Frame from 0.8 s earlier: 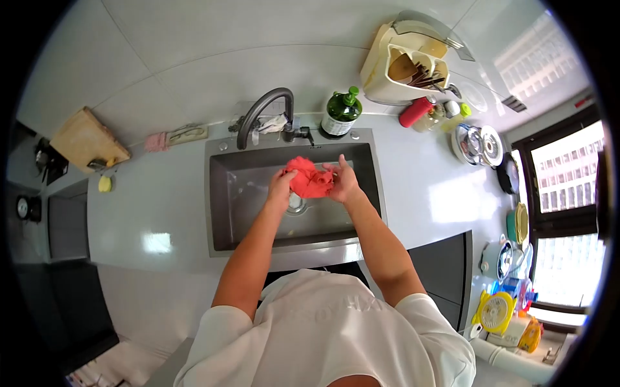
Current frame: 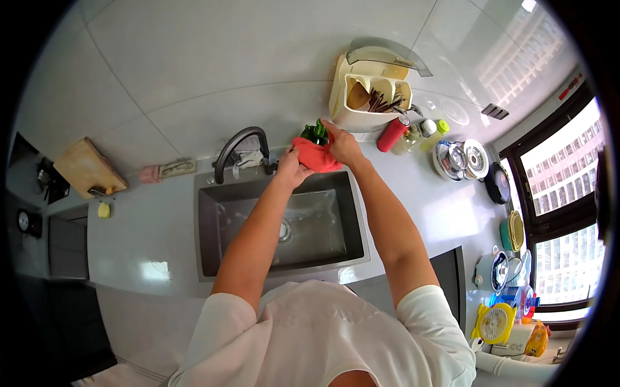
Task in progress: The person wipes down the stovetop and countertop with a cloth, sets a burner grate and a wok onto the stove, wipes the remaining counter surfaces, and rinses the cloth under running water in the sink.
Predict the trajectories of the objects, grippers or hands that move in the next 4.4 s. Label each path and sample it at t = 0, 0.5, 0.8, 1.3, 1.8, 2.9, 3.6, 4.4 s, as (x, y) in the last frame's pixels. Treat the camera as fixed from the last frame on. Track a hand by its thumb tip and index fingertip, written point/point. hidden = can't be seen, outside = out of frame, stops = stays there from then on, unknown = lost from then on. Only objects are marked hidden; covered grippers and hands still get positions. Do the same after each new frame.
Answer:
red cloth: (315, 156) (316, 152) (294, 178) (255, 207) (263, 195) (228, 208) (245, 215) (246, 219)
left hand: (297, 145)/(300, 142) (300, 141)/(301, 137) (272, 163)/(286, 161) (247, 203)/(259, 196) (245, 189)/(259, 182) (218, 203)/(228, 197) (224, 198)/(235, 195) (229, 202)/(250, 198)
right hand: (334, 141)/(323, 119) (335, 142)/(325, 123) (313, 163)/(315, 153) (259, 185)/(265, 189) (284, 172)/(286, 169) (230, 187)/(236, 191) (255, 199)/(254, 203) (254, 216)/(255, 212)

